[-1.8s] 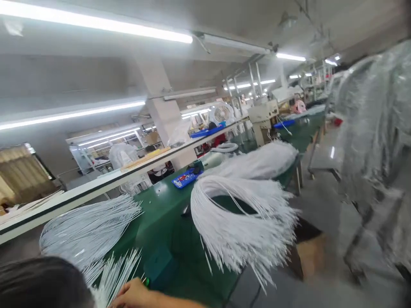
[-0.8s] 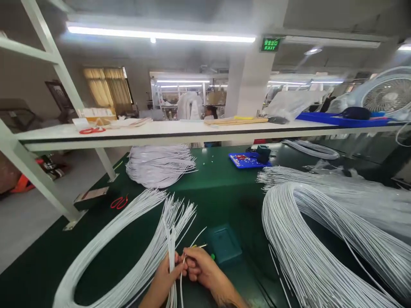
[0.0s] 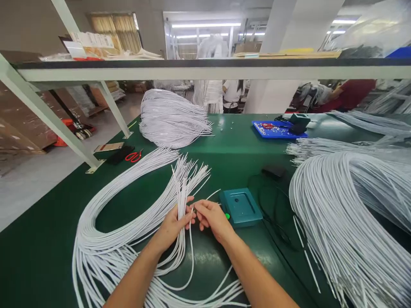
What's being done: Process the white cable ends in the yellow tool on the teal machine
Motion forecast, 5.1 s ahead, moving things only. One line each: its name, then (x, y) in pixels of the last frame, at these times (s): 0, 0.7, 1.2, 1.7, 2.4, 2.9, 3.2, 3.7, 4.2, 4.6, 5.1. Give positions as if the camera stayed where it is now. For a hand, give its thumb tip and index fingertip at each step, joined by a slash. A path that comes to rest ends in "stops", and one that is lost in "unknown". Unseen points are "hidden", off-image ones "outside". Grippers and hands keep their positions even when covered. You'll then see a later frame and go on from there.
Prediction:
bunch of white cables: (182, 208) (179, 206) (182, 205) (183, 204) (185, 203) (177, 203) (177, 202) (187, 215) (181, 208) (178, 207) (183, 209)
white cable: (191, 227) (188, 230) (190, 229) (190, 229) (192, 230) (187, 235) hidden hidden hidden hidden hidden
white cable: hidden hidden hidden hidden hidden hidden hidden (195, 219) (193, 229) (189, 230) (190, 234)
left hand: (192, 213)/(192, 198) (190, 211)/(191, 201) (193, 213)/(191, 205) (192, 213)/(190, 205) (193, 214)/(192, 204) (187, 211)/(186, 202) (186, 210)/(185, 201) (196, 230)/(193, 222) (192, 216)/(185, 217) (191, 215)/(186, 214) (195, 220)/(189, 219)
right hand: (193, 204)/(191, 210) (201, 205)/(201, 204) (208, 207)/(206, 211) (210, 207)/(205, 209) (213, 200)/(214, 190) (184, 230)/(187, 233) (176, 279)/(178, 280) (201, 199)/(201, 201) (188, 209)/(189, 212) (192, 206)/(190, 209) (192, 204)/(199, 217)

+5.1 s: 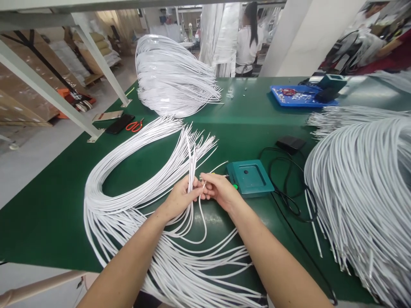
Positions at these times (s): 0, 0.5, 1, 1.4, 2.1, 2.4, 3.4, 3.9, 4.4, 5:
bunch of white cables: (191, 178) (188, 177) (187, 174) (190, 176) (191, 174) (192, 174) (184, 173) (188, 172) (195, 180) (189, 178)
white cable: (200, 202) (199, 199) (197, 196) (198, 198) (200, 196) (202, 197) (196, 194) hidden hidden hidden
white cable: hidden hidden hidden hidden hidden hidden hidden hidden (210, 185) (199, 200)
left hand: (206, 189)/(198, 188) (202, 186)/(195, 184) (199, 183)/(198, 170) (198, 184)/(201, 173) (202, 182)/(200, 172) (202, 183)/(200, 174) (196, 180)/(194, 168) (195, 178)/(199, 178) (206, 192)/(202, 188) (203, 184)/(194, 184)
right hand: (201, 173)/(209, 187) (204, 169)/(202, 183) (200, 174)/(201, 180) (201, 181)/(202, 188) (220, 176)/(216, 180) (219, 176)/(216, 179) (186, 222)/(190, 226) (186, 256)/(193, 253) (213, 166)/(214, 171) (199, 175)/(202, 178)

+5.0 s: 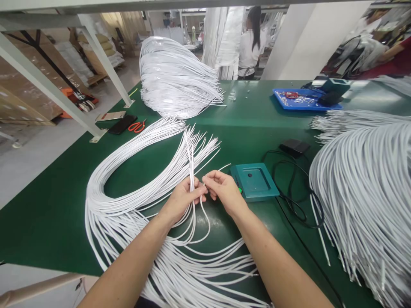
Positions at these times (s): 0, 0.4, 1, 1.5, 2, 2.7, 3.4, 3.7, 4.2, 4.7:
left hand: (206, 187)/(197, 187) (204, 185)/(197, 185) (207, 189)/(199, 189) (205, 188)/(199, 184) (203, 186)/(201, 170) (202, 184)/(200, 175) (204, 186)/(202, 177) (204, 186)/(202, 177) (201, 185)/(198, 179) (198, 183)/(199, 178)
right hand: (203, 177)/(205, 181) (205, 176)/(204, 182) (208, 173)/(209, 187) (208, 173)/(205, 183) (204, 177)/(202, 180) (218, 179)/(215, 181) (219, 180)/(217, 181) (229, 171)/(232, 159) (197, 195)/(200, 200) (188, 238)/(197, 242)

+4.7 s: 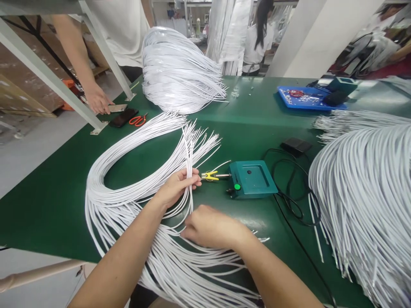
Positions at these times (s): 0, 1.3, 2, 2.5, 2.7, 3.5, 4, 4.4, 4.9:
left hand: (198, 177)/(199, 173) (202, 178)/(196, 177) (203, 180)/(197, 179) (202, 180)/(203, 166) (203, 180)/(206, 169) (201, 179)/(200, 170) (202, 179)/(201, 171) (203, 180)/(202, 173) (198, 176)/(199, 166)
right hand: (185, 230)/(195, 234) (204, 170)/(204, 176) (206, 169)/(205, 177) (206, 170)/(207, 180) (203, 172)/(204, 178) (215, 177)/(214, 177) (220, 175)/(217, 178) (226, 168)/(229, 157) (229, 168)/(231, 157)

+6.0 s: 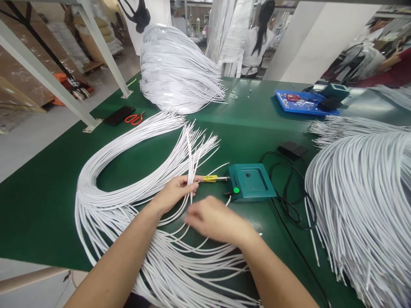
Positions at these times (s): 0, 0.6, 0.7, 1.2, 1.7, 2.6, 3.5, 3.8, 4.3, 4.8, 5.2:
white cable: (222, 211) (212, 220) stops
white cable: hidden (193, 192) (193, 192) (197, 201) (196, 201) (193, 198) stops
left hand: (199, 185)/(203, 180) (194, 179)/(196, 174) (196, 180)/(197, 175) (200, 187)/(197, 184) (200, 188)/(194, 186) (198, 184)/(199, 173) (200, 183)/(199, 173) (201, 184)/(199, 174) (200, 185)/(200, 176) (201, 185)/(200, 176) (198, 184)/(196, 173)
right hand: (187, 218)/(199, 228) (189, 191)/(195, 196) (191, 189)/(195, 195) (199, 178)/(199, 182) (206, 171)/(201, 183) (200, 178)/(197, 181) (214, 181)/(211, 173) (215, 179)/(210, 171) (217, 180)/(211, 177) (225, 171)/(228, 158) (228, 172)/(228, 160)

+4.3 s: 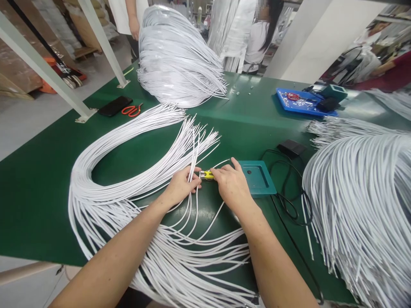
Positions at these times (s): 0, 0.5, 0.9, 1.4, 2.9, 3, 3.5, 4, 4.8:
white cable: (197, 194) (197, 194) (195, 193) (200, 186) hidden hidden hidden hidden hidden
left hand: (202, 181)/(201, 171) (202, 181)/(201, 172) (200, 180)/(198, 168) (197, 172)/(198, 170) (206, 181)/(201, 179) (205, 180)/(198, 178) (204, 182)/(196, 182) (204, 182)/(200, 175) (202, 182)/(204, 170)
right hand: (219, 176)/(212, 173) (228, 167)/(230, 154) (230, 168)/(230, 156) (184, 215)/(191, 215) (204, 171)/(203, 176) (205, 170)/(202, 176) (209, 166)/(204, 177) (208, 167)/(204, 174) (207, 170)/(205, 178)

